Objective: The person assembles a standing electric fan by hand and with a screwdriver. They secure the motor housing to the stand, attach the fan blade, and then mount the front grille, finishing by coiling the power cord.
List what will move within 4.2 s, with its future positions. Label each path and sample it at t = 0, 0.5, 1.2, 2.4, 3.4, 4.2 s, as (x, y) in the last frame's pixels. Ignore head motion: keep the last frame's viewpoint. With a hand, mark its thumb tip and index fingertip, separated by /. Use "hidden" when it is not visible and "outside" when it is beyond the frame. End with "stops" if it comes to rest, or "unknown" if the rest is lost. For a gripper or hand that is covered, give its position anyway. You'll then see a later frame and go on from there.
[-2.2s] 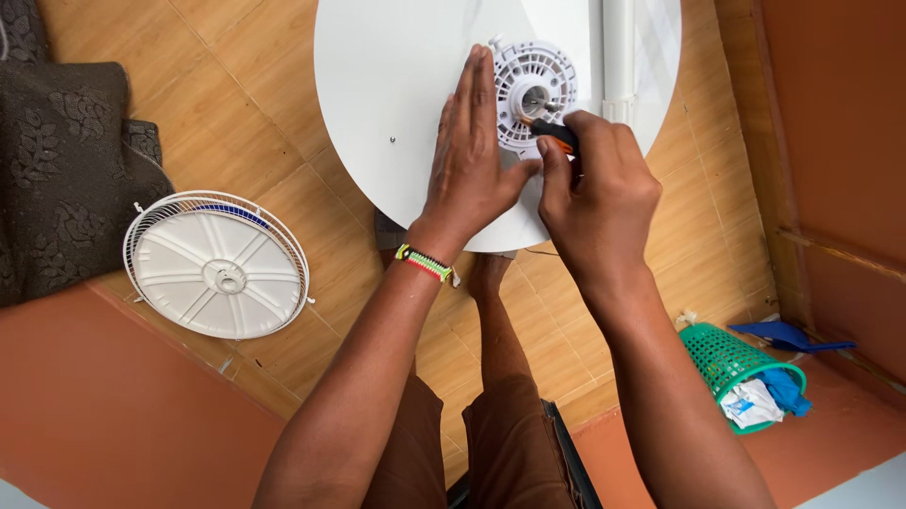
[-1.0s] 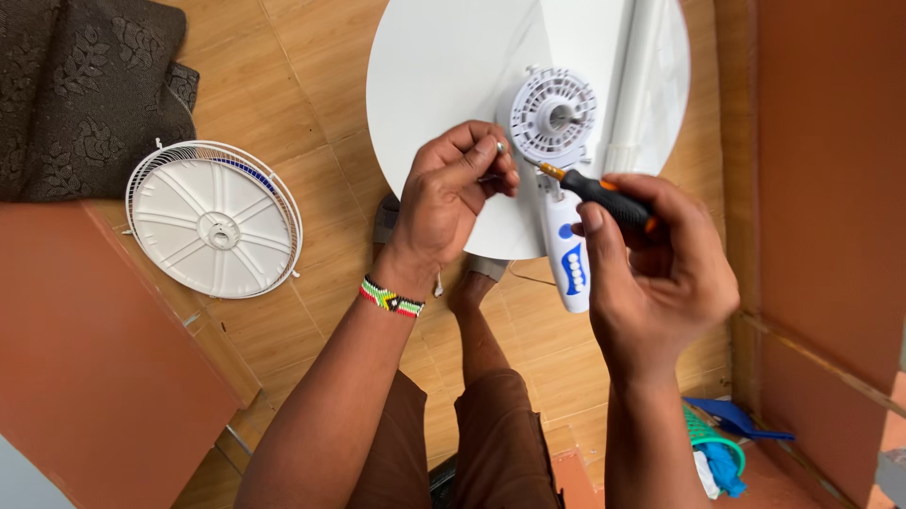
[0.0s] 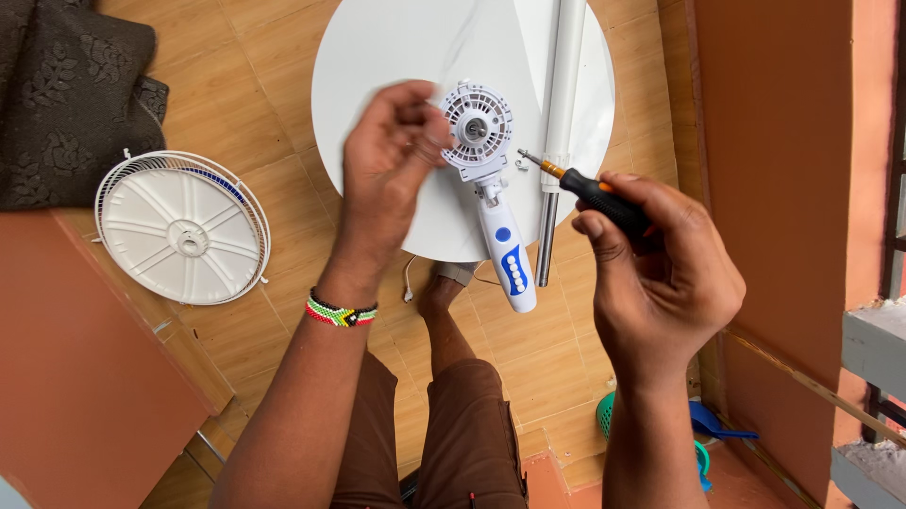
black and orange screwdriver: (589, 189) (509, 113) (500, 107) (493, 107) (488, 100) (496, 109)
left hand: (457, 138)/(443, 97) (500, 177)/(463, 76) (505, 175)/(471, 77) (501, 176)/(467, 82) (504, 174)/(474, 80) (500, 163)/(471, 83)
right hand: (587, 204)/(619, 180) (510, 125)/(513, 100) (480, 99)/(521, 111) (490, 109)/(513, 112) (497, 116)/(497, 86) (492, 106)/(508, 111)

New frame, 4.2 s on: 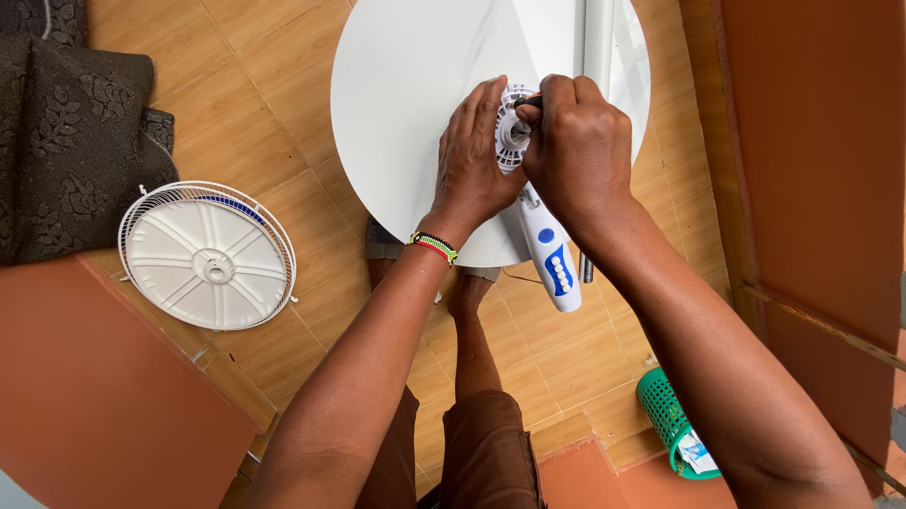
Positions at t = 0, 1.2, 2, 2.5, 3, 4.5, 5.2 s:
white fan motor housing with control column: (529, 195) (529, 195) (529, 195) (529, 195) (529, 195) (529, 195) (521, 174)
black and orange screwdriver: (529, 103) (513, 132) (501, 124) (503, 123) (510, 122) (513, 143) (593, 148)
left hand: (531, 156)/(497, 76) (542, 170)/(459, 82) unknown
right hand: (525, 101)/(543, 104) (524, 141)/(524, 122) (541, 134)/(516, 125) (544, 133)/(517, 121) (542, 128)/(521, 117) (505, 126)/(545, 167) (616, 169)/(603, 166)

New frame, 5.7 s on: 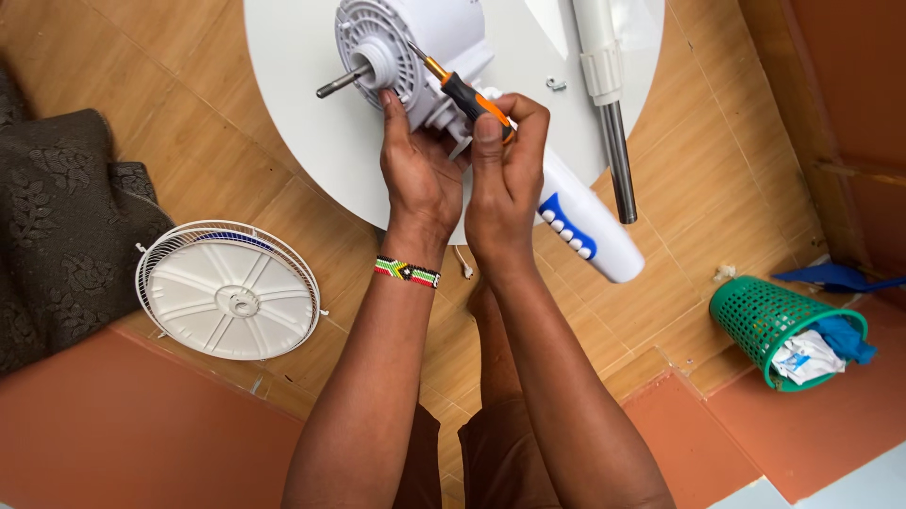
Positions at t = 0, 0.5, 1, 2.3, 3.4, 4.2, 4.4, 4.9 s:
white fan motor housing with control column: (460, 120) (374, 81) (402, 85) (425, 60) (439, 76) (454, 88) (448, 79) (455, 48)
black and orange screwdriver: (462, 93) (405, 38) (566, 78) (560, 107) (621, 228) (641, 205) (649, 209) (596, 128)
small metal nut: (551, 83) (551, 83) (551, 83) (527, 104) (559, 189) (566, 203) (568, 202) hidden
left hand: (384, 101)/(435, 84) (310, 58)/(349, 40) (366, 111)/(361, 115) (516, 137)/(446, 130) (496, 111)/(508, 112) (528, 130)/(536, 137) (522, 126)/(523, 129) (519, 169)/(484, 138)
right hand: (490, 115)/(491, 110) (429, 50)/(428, 52) (600, 68)/(597, 67) (531, 106)/(538, 107) (568, 212)/(581, 214) (578, 208)/(594, 215) (581, 206)/(597, 207) (576, 121)/(581, 104)

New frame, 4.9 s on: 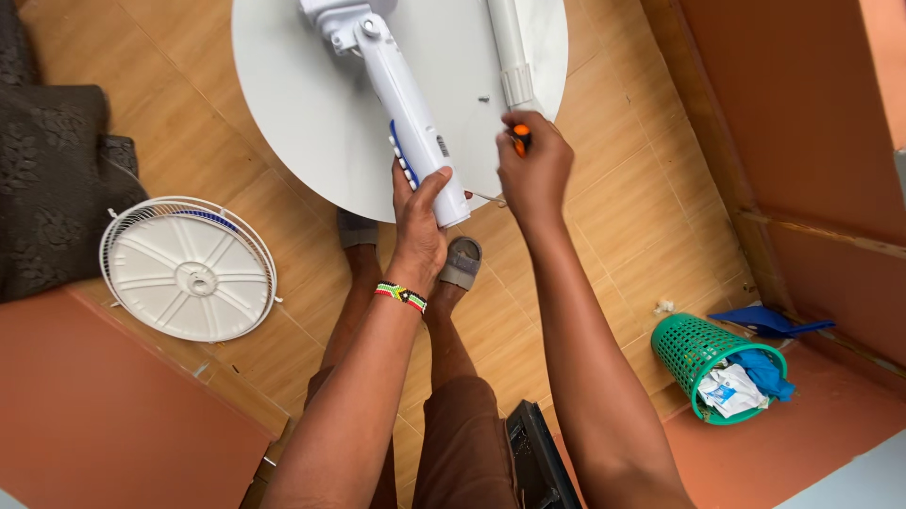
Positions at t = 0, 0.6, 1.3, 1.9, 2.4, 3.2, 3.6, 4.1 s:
white fan motor housing with control column: (379, 45) (394, 61) (396, 55) (396, 55) (396, 55) (399, 64) (379, 66) (343, 63)
black and orange screwdriver: (521, 137) (474, 114) (529, 175) (576, 168) (561, 170) (540, 161) (533, 192) (450, 197)
short silver bolt: (484, 99) hidden hidden (497, 156) (498, 156) (492, 137) (473, 180) (389, 188)
left hand: (445, 167)/(420, 140) (455, 166)/(420, 178) (496, 154)/(502, 155) (488, 145)/(502, 164) (494, 142)/(503, 163) (471, 163)/(418, 162) (424, 156)/(395, 155) (343, 134)/(340, 150)
right hand: (503, 130)/(507, 114) (477, 117)/(476, 108) (505, 163)/(506, 154) (590, 167)/(600, 161) (566, 173)/(573, 159) (555, 165)/(555, 157) (548, 193)/(548, 176) (463, 201)/(467, 178)

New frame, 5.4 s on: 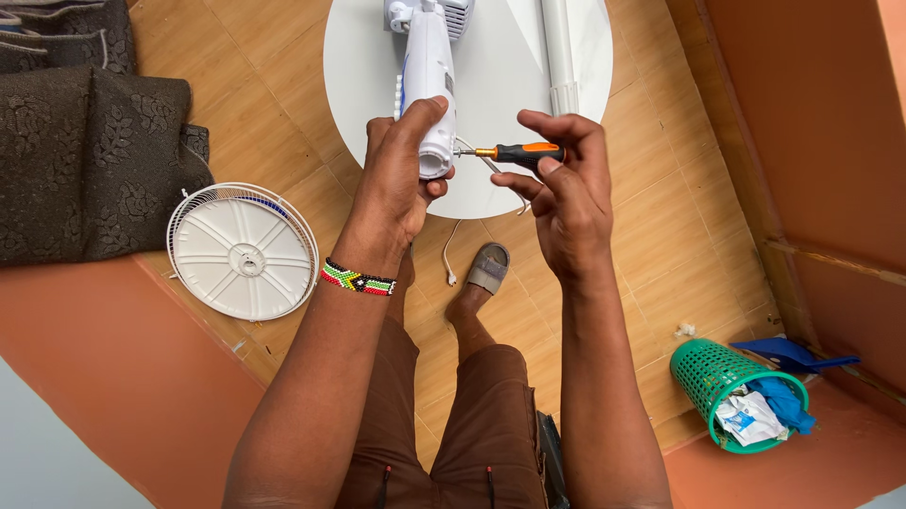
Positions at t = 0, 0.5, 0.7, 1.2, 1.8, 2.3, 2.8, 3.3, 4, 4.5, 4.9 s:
white fan motor housing with control column: (429, 35) (426, 35) (427, 36) (427, 35) (425, 29) (438, 45) (451, 71) (435, 62) (405, 50) stops
black and orange screwdriver: (517, 153) (519, 154) (517, 151) (515, 146) (525, 143) (558, 139) (542, 126) (521, 122) stops
white and chrome stand pole: (561, 64) (561, 64) (561, 64) (561, 64) (561, 64) (561, 64) (561, 64) (581, 67) (619, 61) (665, 241) (566, 301)
left hand: (438, 100)/(437, 126) (441, 98)/(439, 123) (441, 99)/(437, 123) (442, 97)/(431, 122) (448, 92)/(448, 122) (499, 151)/(471, 152) (529, 186)/(488, 173) (518, 163)/(493, 185) (601, 131)/(584, 129) (602, 197)/(613, 195) (522, 287)/(547, 281)
right hand: (574, 132)/(526, 151) (568, 128)/(548, 123) (567, 121)/(538, 149) (555, 132)/(538, 138) (570, 106)/(547, 159) (568, 157)/(577, 147) (535, 142)/(553, 140) (562, 141)/(578, 135) (579, 168)/(582, 150) (646, 176)/(648, 136) (522, 187)/(525, 156)

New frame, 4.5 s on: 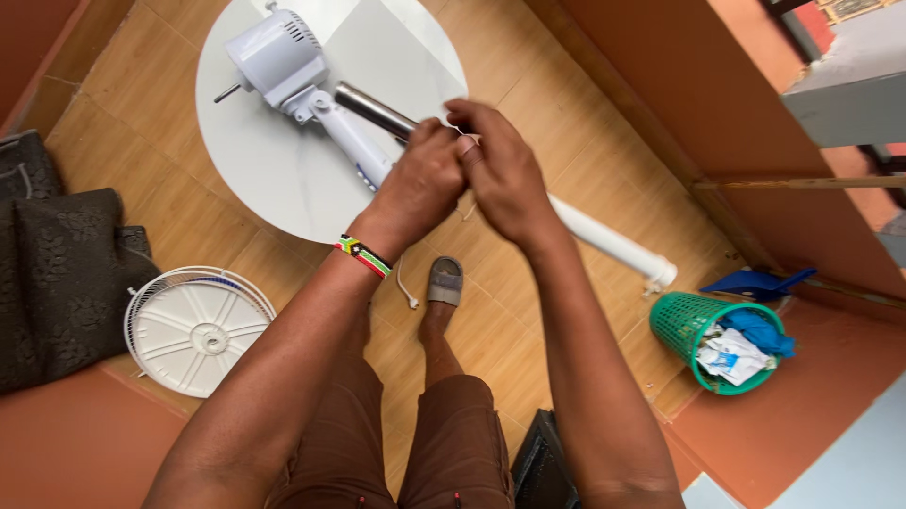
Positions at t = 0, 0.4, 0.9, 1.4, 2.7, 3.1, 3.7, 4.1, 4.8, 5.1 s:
white fan motor housing with control column: (320, 106) (320, 106) (333, 105) (331, 116) (339, 125) (328, 113) (308, 84) (318, 94) (326, 107) (329, 111)
black and orange screwdriver: (407, 126) (407, 126) (407, 126) (407, 126) (407, 126) (407, 126) (455, 130) (447, 139) (439, 142) (439, 147)
white and chrome stand pole: (521, 189) (440, 275) (536, 292) (531, 294) (495, 270) (462, 244) (472, 250) (476, 255) stops
left hand: (465, 168)/(471, 163) (412, 267)/(429, 255) (426, 187)/(382, 207) (407, 166)/(401, 167) (400, 156)/(382, 153) stops
right hand: (467, 136)/(455, 102) (386, 179)/(383, 152) (443, 236)/(449, 214) (447, 227)/(453, 215) (414, 203)/(432, 199) (424, 128)/(432, 106) (462, 134)/(467, 116) (460, 132)/(453, 118) (451, 133)/(448, 118) (454, 140)/(447, 127)

